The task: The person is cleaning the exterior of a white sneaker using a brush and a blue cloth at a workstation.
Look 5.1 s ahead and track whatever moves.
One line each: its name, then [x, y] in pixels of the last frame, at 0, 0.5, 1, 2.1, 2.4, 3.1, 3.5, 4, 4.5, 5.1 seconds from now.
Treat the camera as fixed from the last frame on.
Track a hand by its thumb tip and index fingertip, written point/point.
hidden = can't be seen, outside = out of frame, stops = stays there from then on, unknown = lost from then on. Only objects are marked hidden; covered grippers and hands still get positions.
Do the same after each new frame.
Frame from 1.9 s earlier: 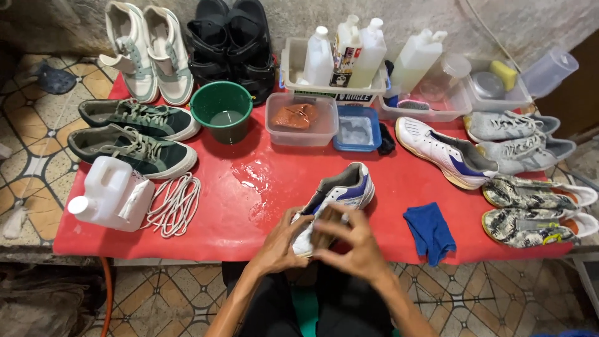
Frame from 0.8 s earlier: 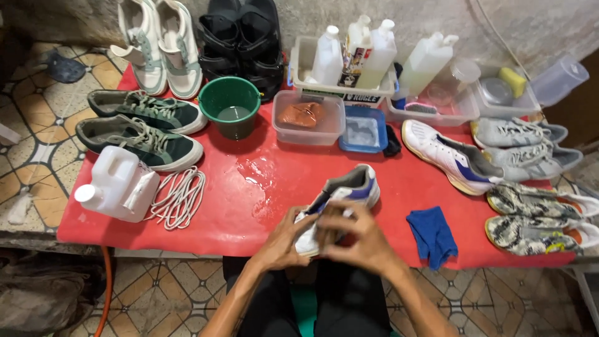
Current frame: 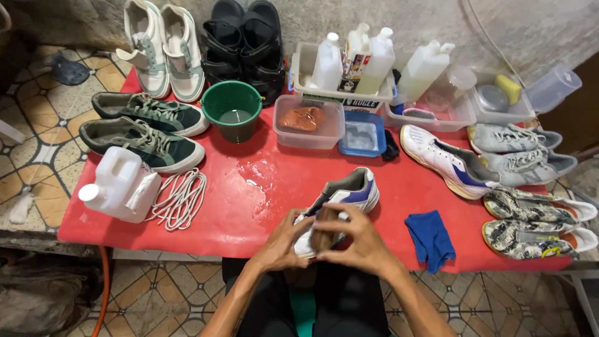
wooden scrub brush: [325, 229] [328, 231] [340, 220] [344, 222] [345, 223] [323, 241] [349, 219] [337, 226] [324, 236] [327, 229]
right hand: [319, 257]/[315, 228] [323, 257]/[317, 228] [323, 237]/[325, 213] [324, 240]/[337, 215] [325, 239]/[338, 216] [309, 266]/[312, 236] [330, 234]/[343, 214] [320, 244]/[328, 221] [313, 263]/[314, 235] [325, 255]/[317, 227]

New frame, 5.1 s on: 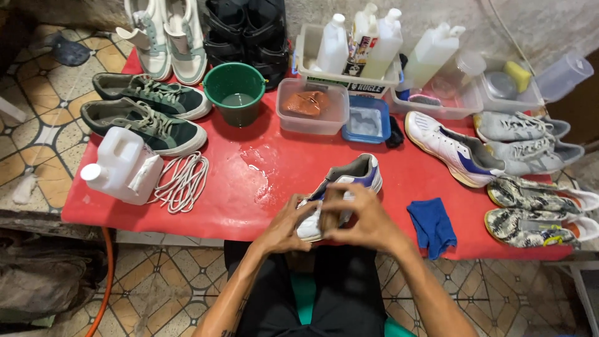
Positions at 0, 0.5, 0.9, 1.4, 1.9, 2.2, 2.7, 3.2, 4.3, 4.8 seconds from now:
wooden scrub brush: [330, 212] [337, 207] [336, 214] [337, 222] [369, 204] [370, 204] [376, 191] [361, 198] [373, 193] [365, 194]
right hand: [328, 238]/[321, 210] [322, 226]/[323, 206] [317, 237]/[324, 210] [321, 244]/[327, 218] [348, 215]/[362, 195] [350, 212]/[362, 197] [360, 202]/[380, 189] [343, 214]/[358, 196] [351, 201]/[371, 186] [344, 204]/[360, 187]

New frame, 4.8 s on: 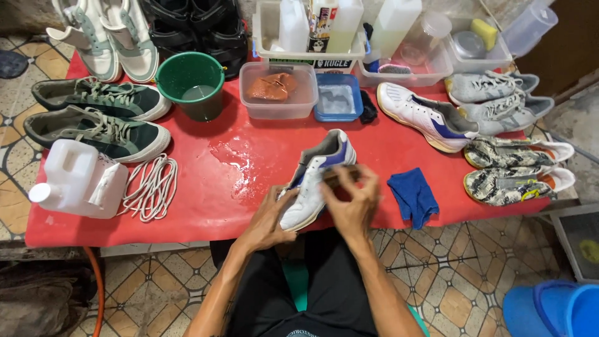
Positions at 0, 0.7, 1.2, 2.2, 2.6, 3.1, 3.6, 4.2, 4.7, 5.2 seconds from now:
wooden scrub brush: [341, 175] [328, 192] [339, 185] [304, 208] [312, 195] [321, 188] [309, 201] [325, 192] [320, 192] [307, 205]
right hand: [321, 188]/[335, 168] [309, 211]/[312, 188] [322, 203]/[331, 179] [292, 232]/[291, 203] [298, 213]/[309, 188] [304, 203]/[316, 181] [295, 219]/[303, 192] [307, 210]/[324, 187] [308, 211]/[320, 188] [292, 227]/[303, 198]

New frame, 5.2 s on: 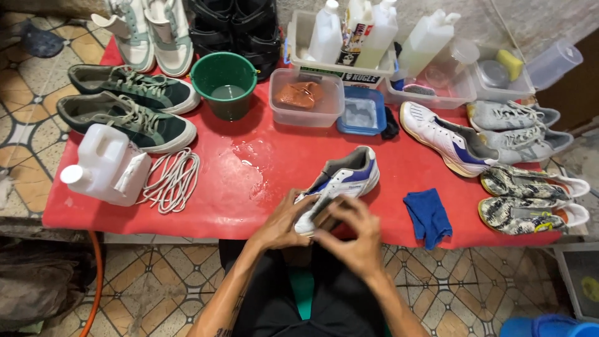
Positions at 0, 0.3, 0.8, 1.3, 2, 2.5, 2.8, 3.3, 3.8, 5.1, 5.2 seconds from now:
wooden scrub brush: [330, 214] [330, 216] [327, 225] [335, 217] [337, 210] [326, 223] [326, 223] [347, 216] [368, 210] [342, 213] [368, 199]
right hand: [314, 234]/[328, 208] [316, 232]/[328, 207] [316, 250]/[325, 219] [318, 237]/[331, 214] [321, 232]/[337, 207] [311, 246]/[324, 218] [311, 250]/[323, 221] [328, 234]/[339, 213] [348, 224]/[367, 203] [326, 232]/[340, 212] [346, 210]/[368, 194]

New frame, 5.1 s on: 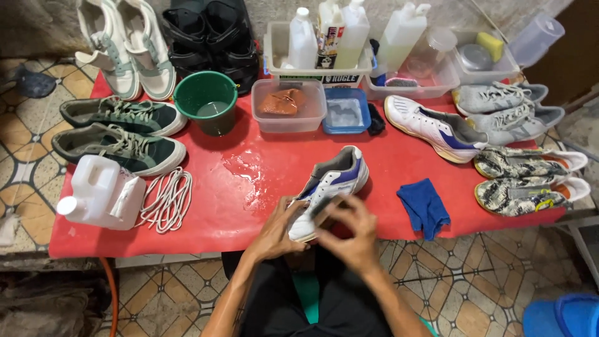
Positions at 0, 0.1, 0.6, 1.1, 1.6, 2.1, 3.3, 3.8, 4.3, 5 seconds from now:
white and purple sneaker: [328, 192] [328, 193] [328, 193] [331, 189] [326, 192] [321, 189] [321, 191] [320, 190] [318, 189] [315, 190]
wooden scrub brush: [329, 213] [354, 196] [354, 193] [351, 195] [345, 201] [353, 180] [336, 194] [322, 197] [327, 194] [342, 172]
left hand: [304, 250]/[307, 206] [304, 250]/[308, 206] [304, 251]/[308, 207] [319, 240]/[309, 200] [323, 172]/[320, 177] [318, 168]/[314, 176] [318, 173]/[315, 177] [316, 171]/[311, 176] [312, 171]/[308, 178] [304, 170]/[303, 177]
right hand: [317, 233]/[327, 211] [334, 209]/[354, 191] [338, 208]/[354, 192] [335, 210]/[355, 193] [326, 219]/[345, 197] [335, 195]/[352, 178] [319, 207]/[333, 190] [305, 211]/[320, 191] [307, 214]/[317, 191] [328, 181]/[341, 163]

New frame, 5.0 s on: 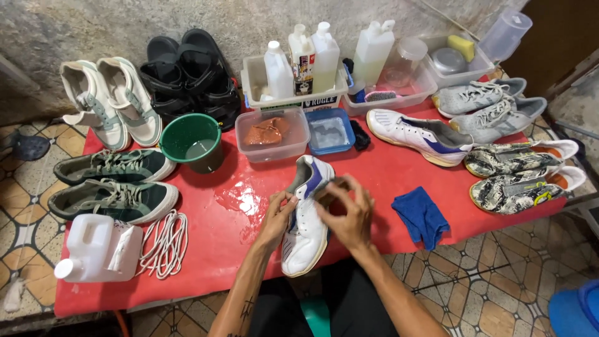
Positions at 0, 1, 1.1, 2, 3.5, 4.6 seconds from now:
wooden scrub brush: [329, 197] [309, 221] [319, 210] [340, 198] [329, 133] [322, 214]
right hand: [317, 206]/[327, 188] [295, 240]/[297, 215] [308, 220]/[312, 201] [341, 202]/[347, 185] [322, 142]/[327, 124] [312, 232]/[315, 210]

